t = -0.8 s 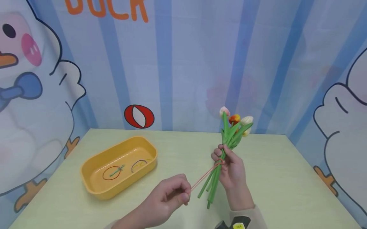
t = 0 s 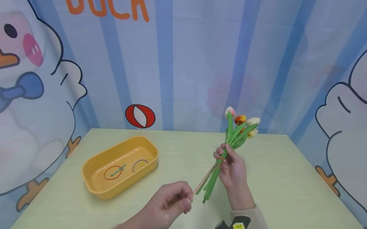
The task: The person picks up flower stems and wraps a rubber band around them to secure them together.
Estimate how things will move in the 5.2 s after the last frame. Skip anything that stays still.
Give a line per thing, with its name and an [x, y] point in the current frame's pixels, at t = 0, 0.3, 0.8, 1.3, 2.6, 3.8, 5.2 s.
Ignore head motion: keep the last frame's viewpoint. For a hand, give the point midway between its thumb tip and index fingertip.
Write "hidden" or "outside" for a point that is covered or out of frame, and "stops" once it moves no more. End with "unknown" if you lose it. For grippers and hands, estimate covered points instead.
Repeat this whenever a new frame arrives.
bunch of tulips: [228, 148] [227, 148] [224, 150] [210, 155] [195, 160] [205, 164] hidden
red rubber band: [209, 175] [209, 175] [207, 174] [199, 179] [190, 187] [202, 191] hidden
left hand: [191, 196] [191, 196] [189, 192] [188, 182] [186, 182] [165, 176] unknown
right hand: [221, 143] [221, 143] [218, 144] [204, 150] [187, 165] [196, 171] unknown

